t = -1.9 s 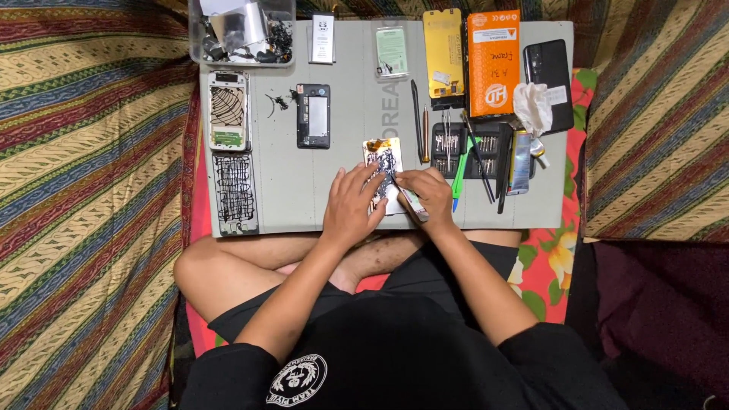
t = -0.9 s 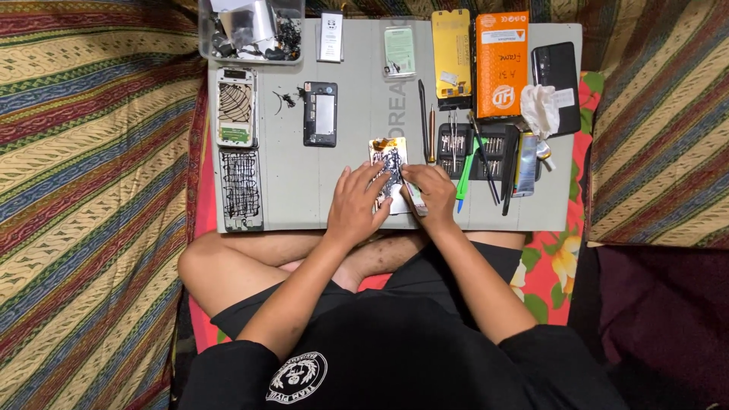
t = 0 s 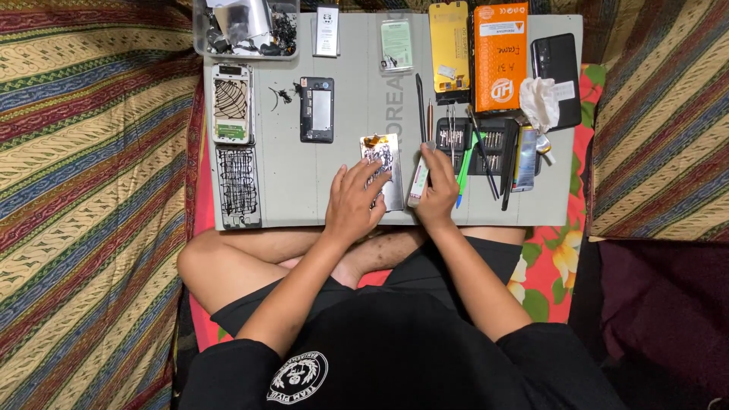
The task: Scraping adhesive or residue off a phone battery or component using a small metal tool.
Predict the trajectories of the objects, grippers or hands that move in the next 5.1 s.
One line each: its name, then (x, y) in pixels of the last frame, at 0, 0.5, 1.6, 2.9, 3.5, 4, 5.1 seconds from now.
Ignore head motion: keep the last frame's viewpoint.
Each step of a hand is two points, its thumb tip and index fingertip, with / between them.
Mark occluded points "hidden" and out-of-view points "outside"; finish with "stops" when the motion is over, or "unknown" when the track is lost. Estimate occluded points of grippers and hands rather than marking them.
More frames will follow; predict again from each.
left hand: (381, 195)/(388, 173) (393, 196)/(390, 167) (399, 197)/(391, 162) stops
right hand: (423, 164)/(420, 147) (430, 165)/(425, 142) (410, 188)/(414, 164) (404, 185)/(404, 180) (404, 181)/(402, 175) stops

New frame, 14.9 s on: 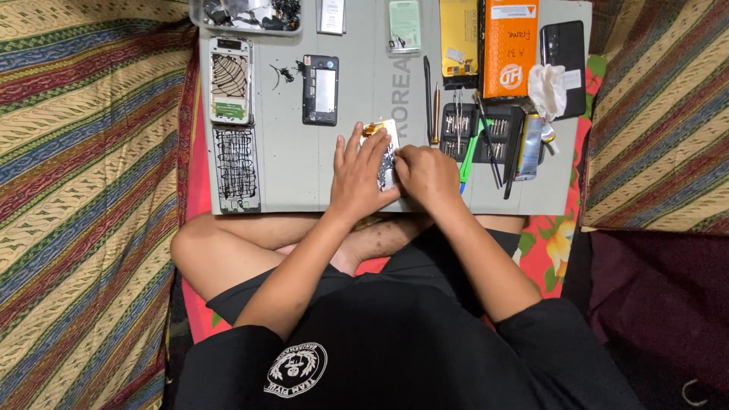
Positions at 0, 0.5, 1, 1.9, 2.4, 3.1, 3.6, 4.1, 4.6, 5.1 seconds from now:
right hand: (397, 158)/(403, 159) (398, 155)/(401, 154) (398, 161)/(400, 157) (400, 151)/(403, 151) (398, 149)/(401, 148) (398, 150)/(401, 149) (400, 146)/(401, 146) (398, 151)/(399, 150) (396, 150)/(399, 152) (395, 145)/(396, 142)

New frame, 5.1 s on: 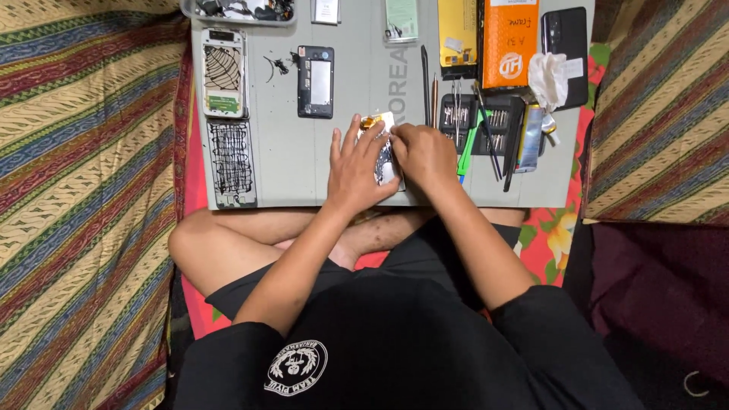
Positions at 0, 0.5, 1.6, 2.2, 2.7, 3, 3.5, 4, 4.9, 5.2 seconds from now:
small metal scraper knife: (400, 173) (440, 156) (424, 160) (413, 167) hidden hidden hidden hidden hidden hidden
left hand: (393, 177)/(385, 136) (402, 177)/(396, 138) (395, 168)/(394, 149) stops
right hand: (396, 139)/(397, 136) (431, 158)/(439, 134) (417, 157)/(420, 138) (410, 166)/(408, 158) (408, 166)/(408, 158) (406, 165)/(407, 157) (408, 161)/(407, 153) (408, 159)/(406, 150) (407, 149)/(405, 141) (406, 148)/(405, 142)

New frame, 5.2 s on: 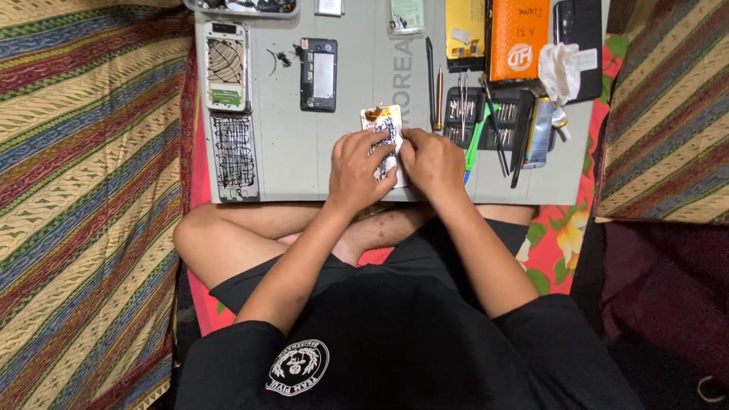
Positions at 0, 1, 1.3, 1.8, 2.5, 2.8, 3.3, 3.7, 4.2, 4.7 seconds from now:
right hand: (407, 144)/(407, 137) (405, 149)/(404, 142) (404, 143)/(404, 137) (404, 142)/(403, 136) (406, 140)/(404, 135) (405, 134)/(404, 130) (403, 147)/(401, 143) (401, 145)/(401, 142) (400, 151)/(400, 148) (402, 158)/(403, 156)

